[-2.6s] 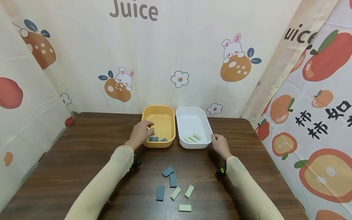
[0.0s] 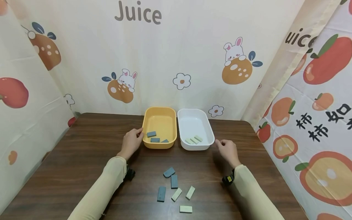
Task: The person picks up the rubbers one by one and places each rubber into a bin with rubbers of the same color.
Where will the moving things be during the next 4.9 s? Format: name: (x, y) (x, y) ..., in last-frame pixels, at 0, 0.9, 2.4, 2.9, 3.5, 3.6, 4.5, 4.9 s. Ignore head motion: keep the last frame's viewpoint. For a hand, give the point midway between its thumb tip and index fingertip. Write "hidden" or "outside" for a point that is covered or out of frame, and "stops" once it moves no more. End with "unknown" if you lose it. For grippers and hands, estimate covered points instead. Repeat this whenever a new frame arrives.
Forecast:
light green rubber: (190, 193) (190, 193) (189, 191) (188, 190) (187, 186) (187, 185) (189, 168) (189, 160)
right hand: (217, 145) (191, 175) (187, 195) (187, 193) (185, 189) (185, 188) (188, 170) (188, 161)

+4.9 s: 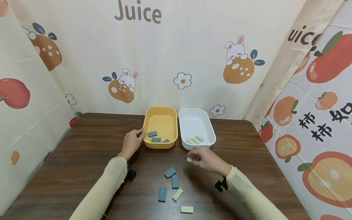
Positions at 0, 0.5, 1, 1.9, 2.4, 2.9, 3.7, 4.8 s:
light green rubber: (190, 159) (192, 148) (195, 137) (200, 132) (198, 135) (198, 135) (202, 135) (202, 135)
right hand: (189, 161) (191, 150) (195, 139) (200, 133) (199, 133) (199, 132) (198, 130) (213, 129)

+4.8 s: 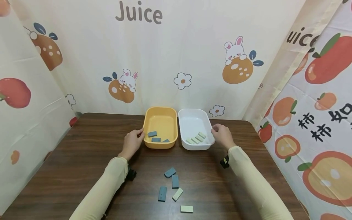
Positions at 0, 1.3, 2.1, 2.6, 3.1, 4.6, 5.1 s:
left hand: (143, 131) (143, 131) (154, 134) (163, 143) (169, 158) (173, 174) (173, 170)
right hand: (213, 129) (215, 137) stops

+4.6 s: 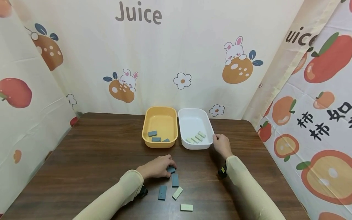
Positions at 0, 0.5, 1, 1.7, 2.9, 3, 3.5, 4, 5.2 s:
blue-gray rubber: (171, 169) (171, 167) (170, 160) (168, 150) (160, 131) (161, 131) (163, 131) (164, 133) (162, 134)
left hand: (173, 173) (173, 169) (173, 162) (171, 152) (162, 131) (163, 131) (165, 132) (165, 134) (158, 128)

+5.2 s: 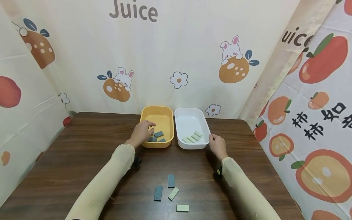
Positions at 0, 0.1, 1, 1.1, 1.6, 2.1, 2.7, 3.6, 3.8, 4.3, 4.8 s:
left hand: (154, 128) (153, 128) (143, 125) (142, 126) (140, 129) stops
right hand: (210, 136) (211, 136) (211, 136) (210, 136) (211, 136) (211, 136) (211, 136) (193, 149) (186, 157) (175, 177) (170, 195)

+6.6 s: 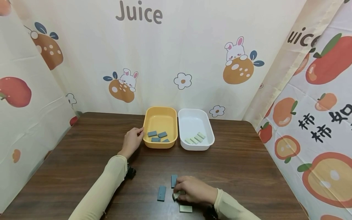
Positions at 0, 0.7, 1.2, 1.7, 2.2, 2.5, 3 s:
light green rubber: (177, 195) (178, 190) (180, 184) (182, 174) (184, 163) (185, 157) (190, 145)
right hand: (175, 198) (176, 194) (178, 188) (180, 176) (183, 166) (185, 159) (189, 147)

